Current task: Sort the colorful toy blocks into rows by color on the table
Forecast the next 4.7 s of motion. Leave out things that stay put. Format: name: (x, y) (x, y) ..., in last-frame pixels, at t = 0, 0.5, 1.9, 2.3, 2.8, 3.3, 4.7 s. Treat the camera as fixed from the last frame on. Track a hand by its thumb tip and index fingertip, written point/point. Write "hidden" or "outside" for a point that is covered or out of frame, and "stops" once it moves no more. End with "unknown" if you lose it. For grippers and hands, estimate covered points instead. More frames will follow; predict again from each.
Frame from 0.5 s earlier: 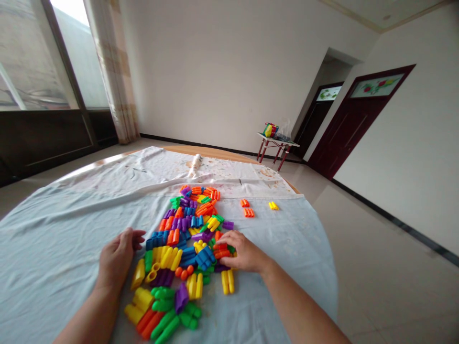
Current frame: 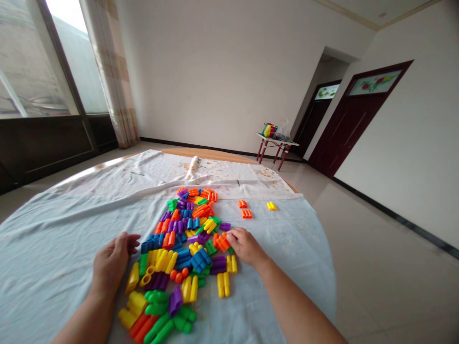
orange three-peg block: (224, 242) (232, 230) (250, 204) stops
blue three-peg block: (193, 224) (193, 224) (193, 224) (193, 224) (193, 224) (193, 224) (242, 237)
right hand: (228, 236)/(224, 239) (231, 235)/(232, 219) (246, 217)/(245, 212) (248, 217)/(245, 212) (234, 216)/(231, 210) (204, 220)/(196, 210) (239, 238)/(240, 237)

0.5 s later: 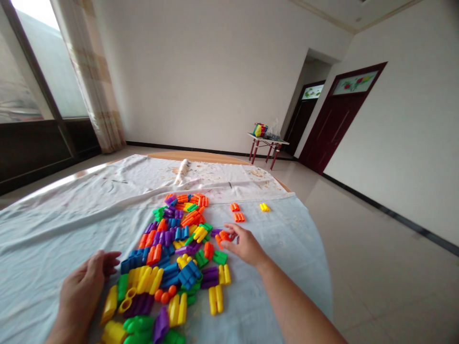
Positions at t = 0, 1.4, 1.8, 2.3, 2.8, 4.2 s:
orange three-peg block: (224, 237) (242, 207) stops
blue three-peg block: (181, 233) (181, 233) (181, 233) (181, 233) (181, 233) (235, 243)
right hand: (223, 243)/(223, 226) (239, 221)/(238, 216) (242, 221)/(238, 216) (225, 221)/(222, 215) (194, 229)/(185, 218) (232, 245)/(233, 244)

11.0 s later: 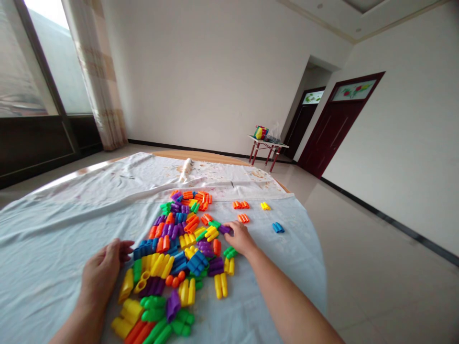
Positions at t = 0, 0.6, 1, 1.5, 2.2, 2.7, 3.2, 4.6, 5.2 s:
purple two-peg block: (225, 229) (247, 231) (258, 242) (257, 244) (252, 238) stops
purple three-peg block: (206, 248) (206, 248) (206, 248) (206, 248) (206, 248) (206, 248) (206, 248) (248, 228) (259, 234)
right hand: (227, 234)/(223, 226) (247, 238)/(246, 226) (257, 249)/(256, 237) (255, 247)/(255, 237) (253, 243)/(253, 232) (253, 242)/(253, 232) (238, 242)/(234, 233) (246, 235)/(246, 222) (264, 233)/(261, 230)

